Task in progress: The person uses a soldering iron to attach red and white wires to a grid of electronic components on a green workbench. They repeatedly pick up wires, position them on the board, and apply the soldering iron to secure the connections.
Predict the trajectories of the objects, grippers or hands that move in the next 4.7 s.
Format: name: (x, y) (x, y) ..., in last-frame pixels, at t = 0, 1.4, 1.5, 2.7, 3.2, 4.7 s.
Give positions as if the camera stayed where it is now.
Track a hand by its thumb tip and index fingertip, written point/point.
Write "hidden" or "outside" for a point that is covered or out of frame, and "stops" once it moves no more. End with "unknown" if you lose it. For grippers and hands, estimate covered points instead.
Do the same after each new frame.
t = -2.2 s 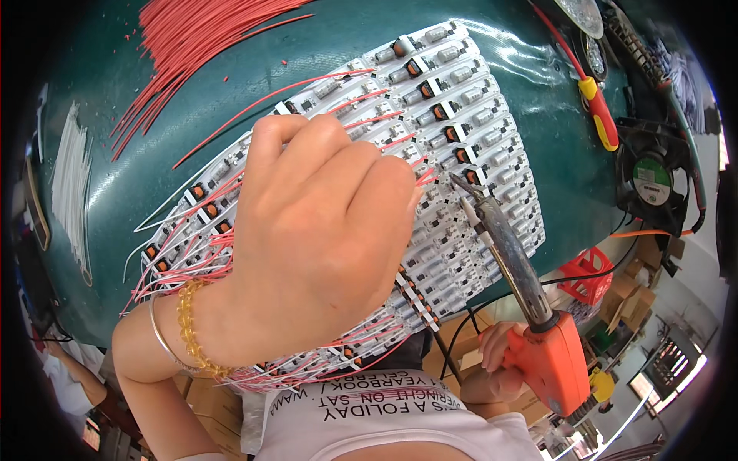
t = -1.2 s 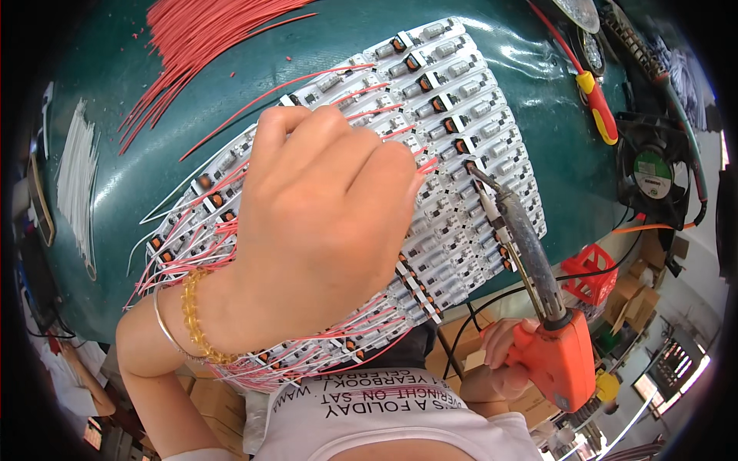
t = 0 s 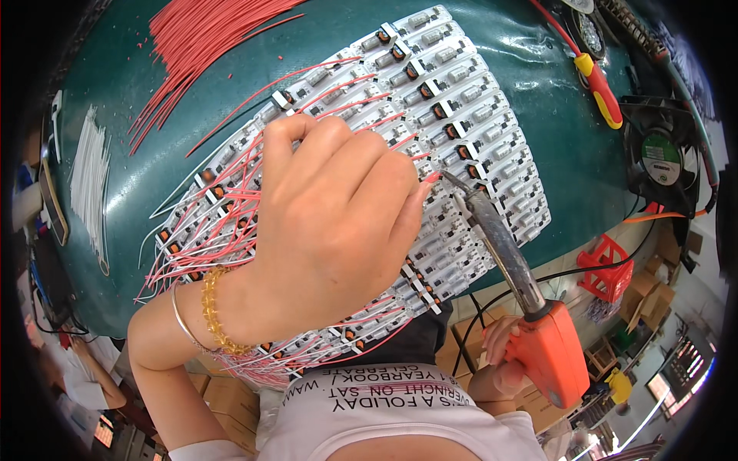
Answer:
orange soldering gun: (540, 323) (543, 329) (546, 331) (542, 338) (537, 340) (563, 315)
small bunch of red wires: (428, 180) (439, 197) (439, 196) (441, 210) (443, 216) hidden
left hand: (400, 185)/(397, 197) (409, 195)/(414, 209) (409, 195)/(414, 209) (412, 210)/(424, 207) (413, 219)/(426, 217) (256, 11)/outside
right hand: (493, 350)/(491, 346) (499, 376)/(513, 328) (496, 365)/(510, 332) (488, 356)/(493, 362) (493, 377)/(503, 335) (528, 372)/(536, 304)

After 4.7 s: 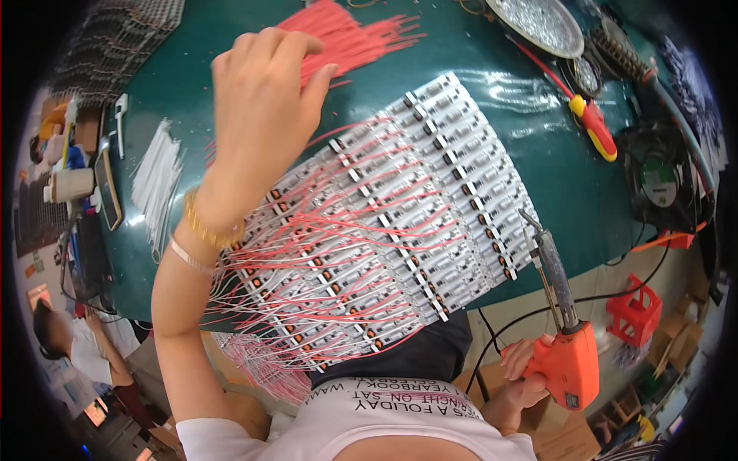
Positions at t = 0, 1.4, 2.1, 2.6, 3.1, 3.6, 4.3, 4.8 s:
orange soldering gun: (570, 338) (559, 369) (538, 358) (537, 357) (548, 363) (558, 361) (538, 366) (551, 369)
small bunch of red wires: hidden (448, 268) (431, 279) (430, 279) (431, 279) (440, 278) (463, 272) (470, 276)
left hand: (328, 71)/(319, 58) (433, 274)/(427, 285) (417, 284)/(410, 293) (416, 286)/(410, 295) (418, 287)/(408, 295) (425, 283)/(428, 278) (447, 275)/(444, 284) (455, 272)/(461, 276)
right hand: (534, 390)/(546, 329) (527, 408)/(528, 366) (506, 400)/(497, 377) (507, 396)/(498, 380) (513, 388)/(499, 383) (521, 411)/(535, 342) (504, 393)/(500, 382) (511, 413)/(521, 362)

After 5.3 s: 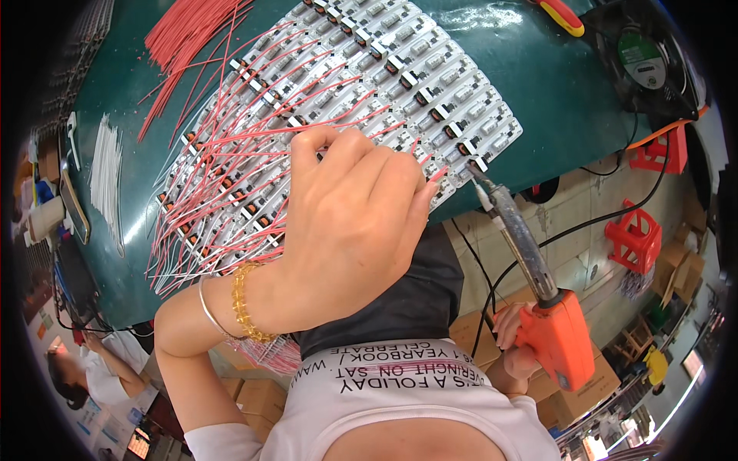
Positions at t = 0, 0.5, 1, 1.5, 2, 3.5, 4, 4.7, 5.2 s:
orange soldering gun: (551, 308) (544, 308) (557, 311) (544, 305) (543, 307) (693, 193) (703, 147) (683, 136) (488, 65)
small bunch of red wires: (435, 179) (432, 178) (454, 191) hidden hidden hidden hidden hidden hidden
small bunch of white wires: hidden hidden hidden hidden hidden hidden (124, 156) (178, 83) (246, 67)
left hand: (414, 187)/(409, 196) (413, 186)/(408, 197) (419, 191)/(421, 201) (431, 203)/(428, 217) (434, 204)/(429, 218) (211, 53)/(198, 17) (124, 159)/(121, 155) (168, 98)/(169, 103) (264, 48)/(254, 63)
right hand: (514, 363)/(517, 302) (501, 340)/(497, 325) (523, 365)/(518, 305) (519, 353)/(501, 339) (507, 342)/(500, 326) (651, 278)/(673, 202) (672, 249)/(665, 150) (668, 283)/(610, 145) (496, 170)/(494, 115)

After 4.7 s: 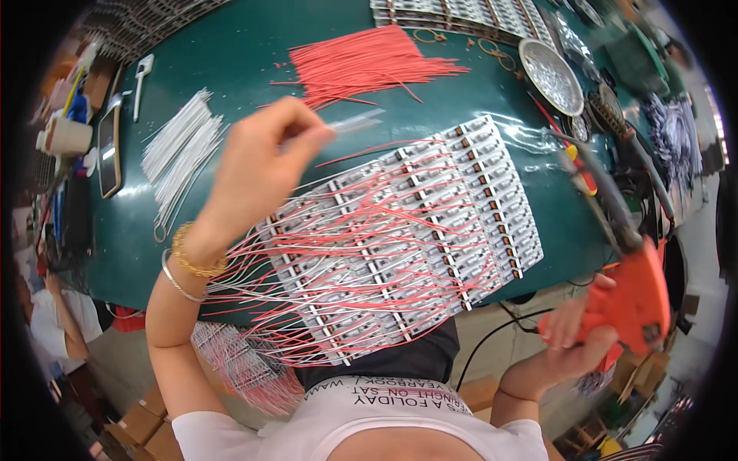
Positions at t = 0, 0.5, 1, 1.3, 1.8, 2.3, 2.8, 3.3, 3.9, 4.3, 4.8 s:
orange soldering gun: (632, 265) (540, 216) (545, 227) (547, 228) (548, 239) (548, 244) (561, 253) (538, 255) (546, 257) (554, 265) (536, 268)
small bunch of white wires: (337, 128) (385, 145) (387, 147) (385, 148) (385, 162) (386, 163) (391, 175) (393, 178) (392, 179) (410, 182) (416, 183)
left hand: (323, 135)/(317, 138) (408, 141)/(389, 145) (409, 143)/(391, 146) (408, 142)/(390, 145) (414, 157)/(397, 162) (418, 160)/(397, 164) (414, 176)/(400, 172) (413, 179)/(395, 174) (412, 177)/(396, 173) (427, 182)/(417, 177) (430, 182)/(419, 179)
right hand: (614, 334)/(590, 269) (538, 278)/(529, 243) (525, 290)/(532, 261) (522, 295)/(535, 254) (533, 305)/(535, 269) (525, 307)/(535, 272) (553, 316)/(539, 270) (515, 321)/(527, 287) (521, 322)/(531, 281) (540, 329)/(537, 281) (509, 329)/(520, 297)

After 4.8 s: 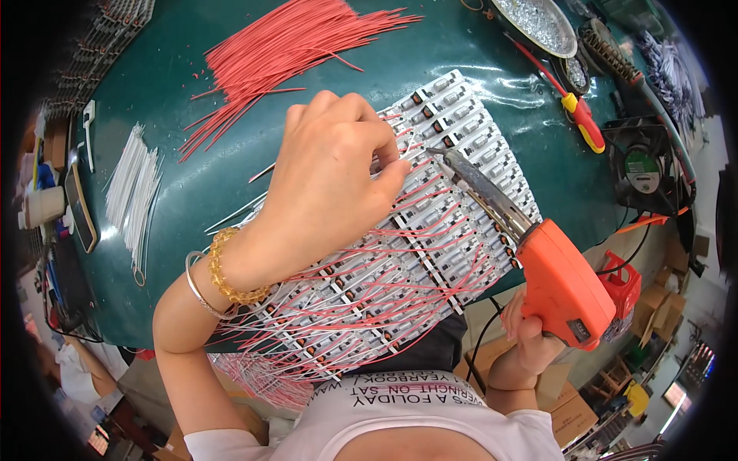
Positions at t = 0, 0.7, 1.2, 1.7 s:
orange soldering gun: (542, 247) (559, 252) (571, 264) (551, 264)
small bunch of white wires: (378, 171) (372, 162) (392, 184) (379, 190)
left hand: (396, 166)/(381, 165) (353, 166)/(345, 163) (357, 177)/(360, 181) (365, 196)/(359, 194)
right hand: (512, 325)/(526, 279) (547, 340)/(540, 263) (558, 345)/(543, 269) (538, 340)/(532, 280)

